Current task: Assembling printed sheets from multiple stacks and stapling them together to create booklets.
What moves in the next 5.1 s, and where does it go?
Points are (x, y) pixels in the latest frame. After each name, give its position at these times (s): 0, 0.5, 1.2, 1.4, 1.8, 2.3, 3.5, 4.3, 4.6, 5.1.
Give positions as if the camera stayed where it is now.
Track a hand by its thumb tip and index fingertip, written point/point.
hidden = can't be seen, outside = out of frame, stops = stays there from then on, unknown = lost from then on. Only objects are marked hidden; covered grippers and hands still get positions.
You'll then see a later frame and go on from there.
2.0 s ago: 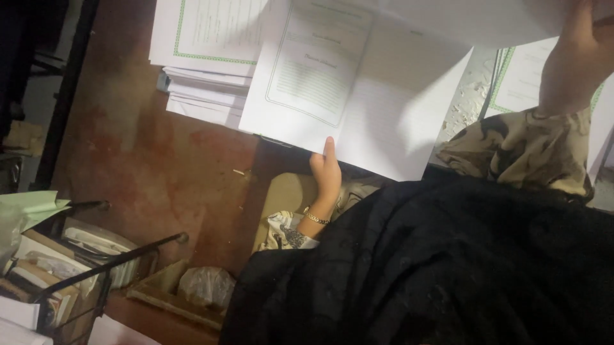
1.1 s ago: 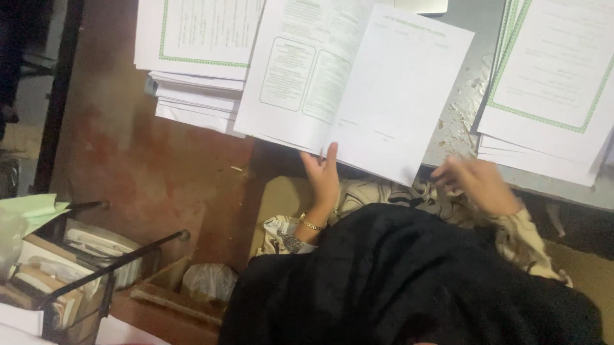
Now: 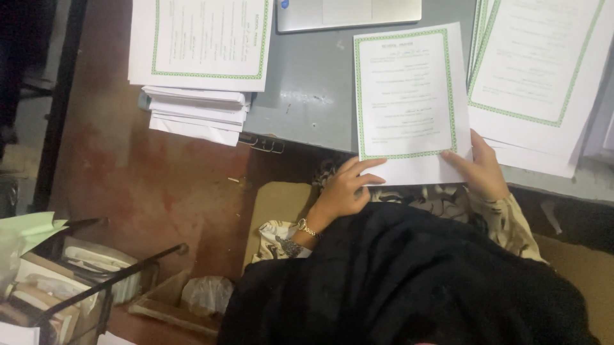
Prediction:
green-bordered folded booklet: (411, 103) (545, 78) (554, 54) hidden hidden hidden hidden hidden hidden hidden
bundle of green-bordered booklets: (537, 72) (537, 72) (585, 58) (585, 58) (578, 75) (488, 107) (460, 154) (444, 97) (441, 82) (432, 96)
left hand: (366, 185)/(382, 184) (382, 171)/(392, 162) (489, 79)/(480, 80) (492, 81)/(477, 78) (514, 99)/(485, 96) (432, 133)/(422, 124) (371, 160)/(365, 149) (348, 112)/(330, 82) (349, 114)/(328, 91) (341, 123)/(340, 118)
right hand: (446, 150)/(452, 127) (581, 136)/outside (558, 114)/(598, 103) (560, 115)/(598, 105) (548, 131)/(580, 117) (600, 152)/(539, 166) (483, 160)/(485, 150) (499, 116)/(548, 70) (480, 113)/(559, 69) (463, 125)/(459, 120)

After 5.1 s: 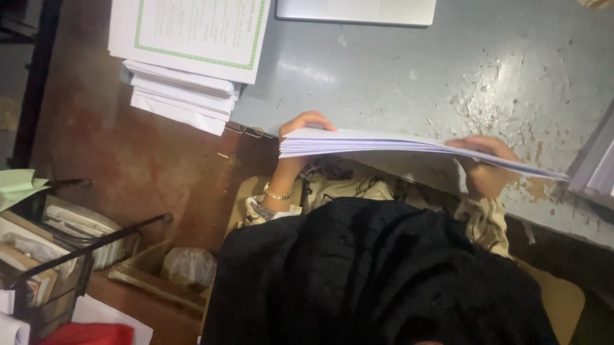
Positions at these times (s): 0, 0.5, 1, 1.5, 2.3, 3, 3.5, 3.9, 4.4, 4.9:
bundle of green-bordered booklets: (417, 149) (419, 126) (421, 88) (419, 94) (433, 111) (437, 131) (436, 131) (436, 134) (437, 132) (438, 141)
left hand: (330, 132)/(330, 125) (335, 119)/(325, 112) (345, 137)/(332, 130) (371, 147)/(357, 133) (350, 150)/(351, 131) (339, 126)/(338, 118) (347, 124)/(340, 117) (347, 126)/(342, 124) stops
right hand: (455, 149)/(453, 143) (433, 144)/(454, 134) (469, 131)/(503, 118) (362, 183)/(374, 138) (488, 141)/(525, 116) (479, 146)/(484, 139) (468, 147)/(474, 136) (461, 144)/(474, 141) (459, 144)/(471, 138) (463, 142)/(463, 152)

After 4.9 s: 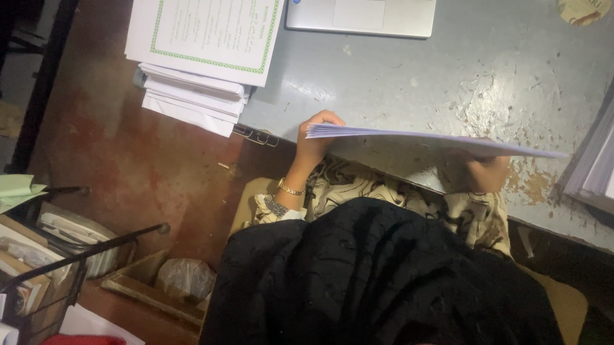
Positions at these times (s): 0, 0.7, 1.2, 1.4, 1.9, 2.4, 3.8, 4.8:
bundle of green-bordered booklets: (434, 142) (433, 135) (434, 129) (434, 129) (434, 129) (436, 129) (409, 105) (418, 102)
left hand: (344, 127)/(341, 128) (348, 129)/(341, 122) (343, 131)/(339, 131) (341, 130)/(340, 127) (342, 129)/(340, 126) (341, 128)/(343, 124) (352, 150)/(349, 135) (372, 153)/(359, 147)
right hand: (457, 144)/(457, 153) (454, 147)/(467, 139) (454, 145)/(468, 136) (454, 145)/(467, 136) (450, 144)/(465, 134) (452, 146)/(467, 134) (486, 137)/(506, 119) (474, 135)/(472, 113)

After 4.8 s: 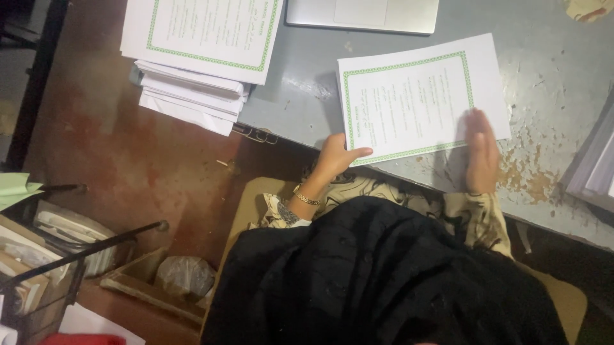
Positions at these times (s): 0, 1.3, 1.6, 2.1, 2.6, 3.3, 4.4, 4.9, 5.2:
bundle of green-bordered booklets: (422, 99) (423, 98) (420, 102) (417, 123) (423, 169) (426, 163) outside outside outside
left hand: (375, 150)/(361, 144) (368, 139)/(367, 120) (359, 130)/(358, 118) (351, 133)/(352, 118) (364, 149)/(364, 148) (362, 146)/(364, 139) (349, 118)/(356, 116) (348, 114)/(357, 110) (351, 114)/(359, 111)
right hand: (480, 133)/(477, 110) (485, 131)/(497, 116) (479, 141)/(494, 125) (505, 194)/(507, 178) (473, 211)/(474, 206) (465, 205)/(474, 198) outside unknown

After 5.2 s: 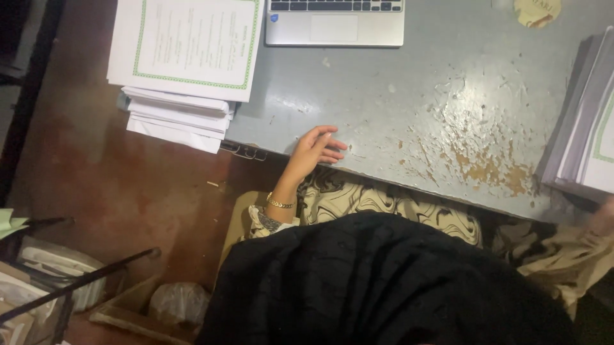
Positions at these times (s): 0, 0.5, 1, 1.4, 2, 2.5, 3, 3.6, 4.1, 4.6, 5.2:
batch of green-bordered printed sheets: (185, 43) (185, 43) (185, 43) (185, 43) (185, 43) (185, 43) (185, 43) (187, 50) (184, 55) (179, 50) (286, 63)
left hand: (327, 133)/(335, 129) (328, 137)/(335, 132) (307, 123)/(305, 121) (266, 89)/(244, 78) (249, 82)/(239, 73) (247, 79)/(237, 72) (245, 93)/(233, 64) (240, 95)/(235, 77) (218, 96)/(215, 71) (192, 90)/(199, 68) (231, 100)/(247, 94)

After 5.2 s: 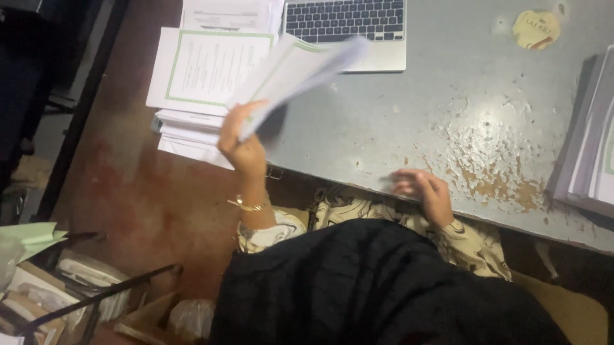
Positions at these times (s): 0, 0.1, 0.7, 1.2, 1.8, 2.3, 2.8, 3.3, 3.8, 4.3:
batch of green-bordered printed sheets: (293, 77) (335, 96) (409, 159) (437, 133) (423, 126) (427, 154) (437, 152) (426, 138) (415, 126) (396, 141)
left hand: (248, 113)/(262, 107) (282, 124)/(300, 125) (348, 130)/(348, 101) (381, 148)/(371, 137) (349, 131)/(350, 113) (352, 137)/(349, 125) (355, 136)/(348, 138) (353, 137)/(343, 134) (339, 149)/(327, 120) (362, 135)/(355, 135)
right hand: (409, 173)/(391, 172) (439, 169)/(388, 175) (437, 180)/(441, 157) (449, 177)/(467, 169) (465, 176)/(480, 160) (472, 164)/(484, 145) (457, 166)/(468, 159) (448, 166)/(453, 160) (440, 189)/(447, 185) (391, 199)/(398, 183)

